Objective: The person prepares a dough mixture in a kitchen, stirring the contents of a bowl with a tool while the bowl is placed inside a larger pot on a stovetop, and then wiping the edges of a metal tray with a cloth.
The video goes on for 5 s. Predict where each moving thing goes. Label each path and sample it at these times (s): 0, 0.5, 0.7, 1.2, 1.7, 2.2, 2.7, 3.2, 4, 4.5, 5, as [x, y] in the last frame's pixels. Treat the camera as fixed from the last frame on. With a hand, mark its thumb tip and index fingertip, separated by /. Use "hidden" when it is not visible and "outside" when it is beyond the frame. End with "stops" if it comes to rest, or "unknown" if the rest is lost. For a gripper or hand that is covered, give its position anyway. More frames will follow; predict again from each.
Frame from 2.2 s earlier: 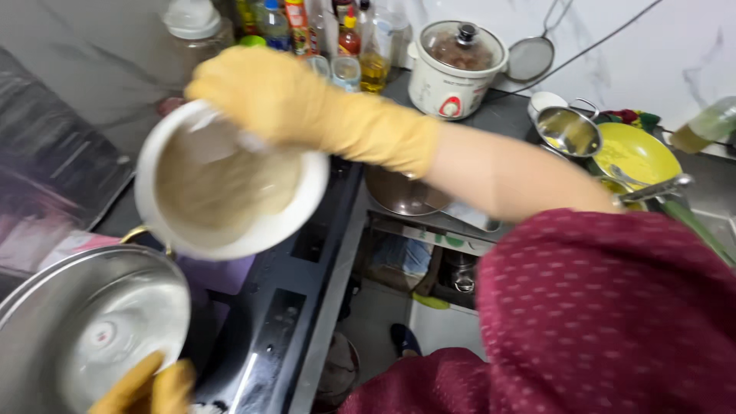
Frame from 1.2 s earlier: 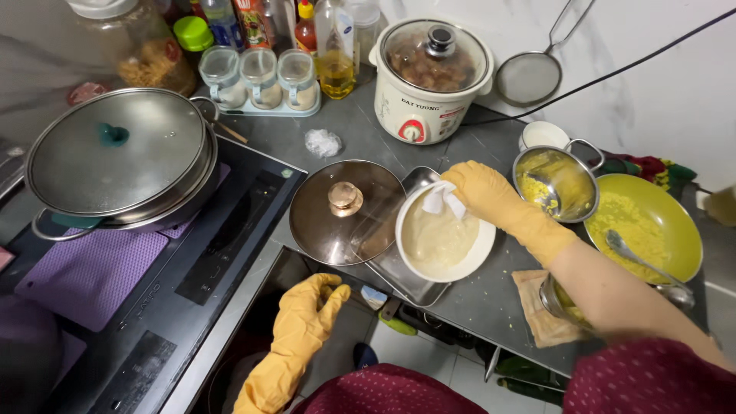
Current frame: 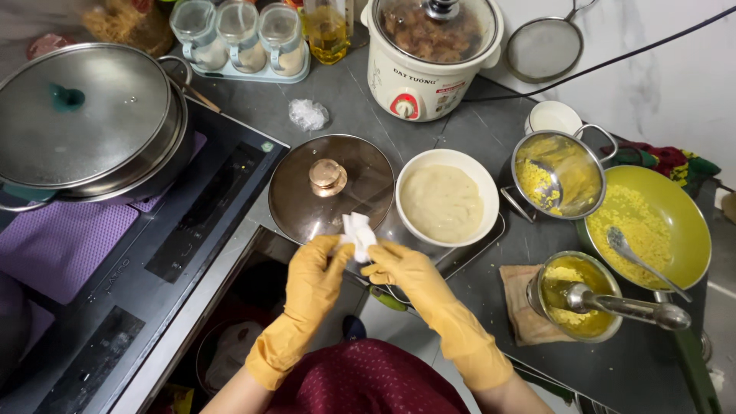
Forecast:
tinted glass lid with copper knob: [331, 190] [331, 190] [331, 190] [331, 190] [332, 186] [190, 245] outside outside outside stops
white paper tissue: [359, 236] [383, 220] [380, 176] [316, 184] [68, 389] outside outside outside hidden hidden outside
left hand: [356, 254]/[355, 247] [379, 246]/[381, 235] [371, 188]/[374, 173] [315, 194]/[317, 175] [164, 348]/[123, 329] outside outside outside outside outside unknown
right hand: [376, 259]/[372, 254] [434, 279]/[410, 256] [482, 273]/[453, 267] [407, 260]/[398, 242] [305, 194]/[317, 164] [119, 266]/[136, 202] outside outside [125, 381]/[114, 372] [220, 384]/[214, 377] [223, 398]/[209, 388]

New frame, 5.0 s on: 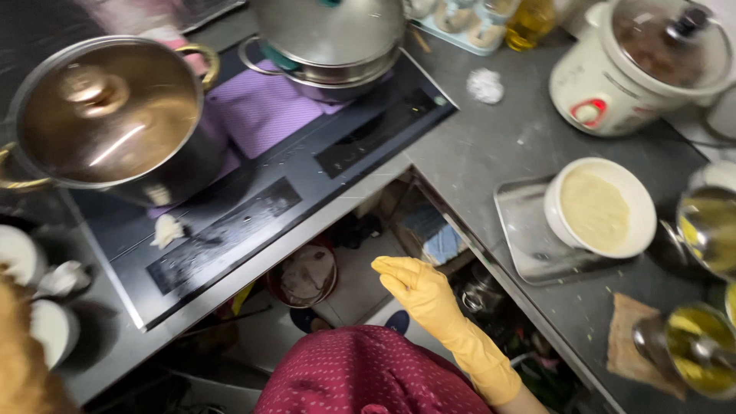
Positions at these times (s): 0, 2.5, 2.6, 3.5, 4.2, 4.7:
white paper tissue: hidden outside outside [527, 102] [600, 155] [624, 177]
wooden chopstick: hidden [497, 129] [497, 127] [602, 122] [633, 305] [646, 336]
pink tissue pack: [155, 32] [155, 32] [134, 36] outside hidden hidden
right hand: [385, 285]/[378, 272] [416, 143]/[422, 153] [436, 125]/[412, 148] [532, 123]/[537, 122] [649, 302]/[615, 294] [659, 318]/[621, 302]

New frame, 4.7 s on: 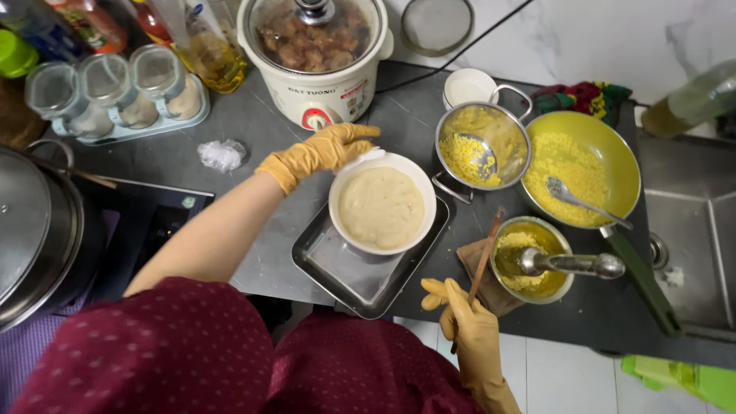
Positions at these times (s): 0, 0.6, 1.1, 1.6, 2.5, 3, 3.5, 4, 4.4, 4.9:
white bowl of dough: [382, 204] [381, 202] [386, 214] [377, 214] [374, 217] [374, 215] [379, 215] [378, 215] [372, 214] [361, 212]
white paper tissue: [368, 155] [370, 157] [343, 183] [323, 205] [322, 217] [321, 218] [323, 221] [324, 222] [322, 227] [311, 197]
wooden chopstick: [478, 276] [477, 278] [476, 279] [446, 226] [459, 168] [452, 170] stops
left hand: [380, 149]/[383, 147] [387, 168]/[373, 161] [375, 183]/[369, 173] [352, 188]/[337, 188] [340, 204]/[327, 207] [338, 200]/[325, 205] [340, 199]/[328, 200] [340, 199]/[330, 197] [336, 203]/[325, 204] [320, 190]/[302, 204]
right hand: [452, 289]/[425, 290] [447, 289]/[421, 287] [449, 290]/[427, 288] [432, 257]/[429, 261] [461, 174]/[467, 166] [467, 198]/[471, 195] [426, 223]/[434, 232] [434, 220]/[440, 239] [409, 230]/[418, 233] [436, 259]/[436, 252]

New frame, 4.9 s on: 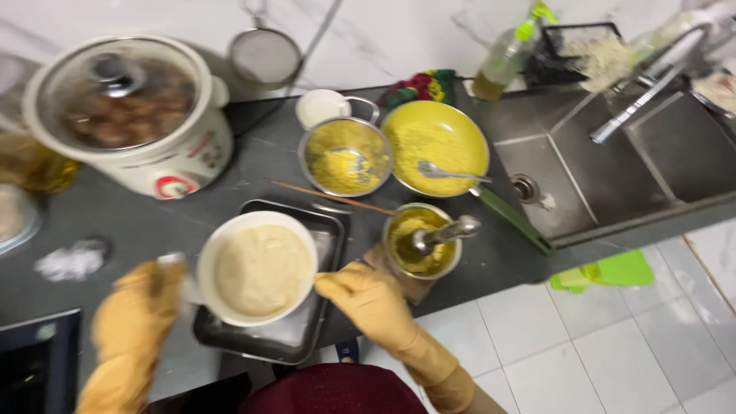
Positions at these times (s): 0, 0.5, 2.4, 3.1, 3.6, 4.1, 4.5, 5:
white paper tissue: [181, 279] [237, 337] outside outside outside outside [167, 413] [308, 241]
white paper tissue: hidden hidden hidden hidden hidden outside outside [167, 281]
left hand: [185, 269]/[175, 290] [244, 342]/[208, 338] unknown
right hand: [320, 293]/[319, 285] [242, 383]/[238, 308] outside outside outside outside outside/[178, 394] [312, 253]/[311, 239]

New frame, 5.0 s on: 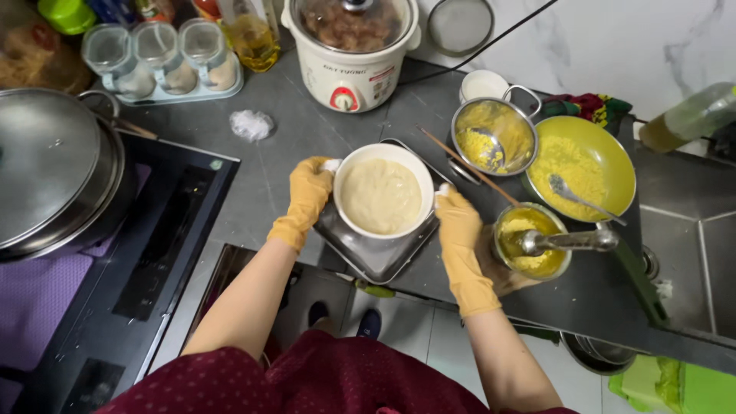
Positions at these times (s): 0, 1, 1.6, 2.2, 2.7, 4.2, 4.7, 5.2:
white bowl of dough: [383, 191] [388, 203] [571, 98] outside outside outside outside [531, 107]
white paper tissue: [443, 191] [440, 203] [672, 124] outside outside outside outside [639, 109]
white paper tissue: [330, 167] [341, 197] [477, 86] outside outside outside outside [482, 153]
left hand: [333, 174]/[338, 165] [349, 182]/[342, 185] [518, 59]/[480, 52] outside outside outside outside unknown
right hand: [442, 202]/[445, 191] [432, 208]/[443, 212] [662, 129]/[684, 159] outside outside outside outside [622, 114]/[620, 133]

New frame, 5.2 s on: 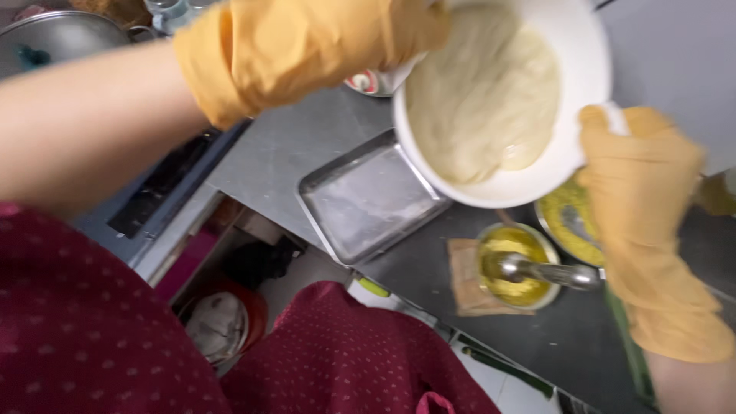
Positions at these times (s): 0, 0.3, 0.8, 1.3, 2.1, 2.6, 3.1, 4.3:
white bowl of dough: [501, 98] [374, 159] [306, 125] [289, 128] stops
white paper tissue: [615, 118] [447, 178] [361, 114] [353, 76] hidden hidden hidden hidden
white paper tissue: [443, 138] [308, 143] [255, 88] [172, 82] [259, 207] [265, 214] [264, 207] [256, 193]
wooden chopstick: [468, 181] [468, 181] [468, 181] [468, 181] [468, 181] [466, 171] [457, 154] [273, 145]
right hand: [594, 121]/[592, 144] [436, 181]/[448, 198] [350, 115]/[365, 123] [351, 75]/[352, 79] [479, 224]/[467, 216] [508, 208]/[494, 210] [482, 209]/[483, 202] [285, 149]/[289, 147]

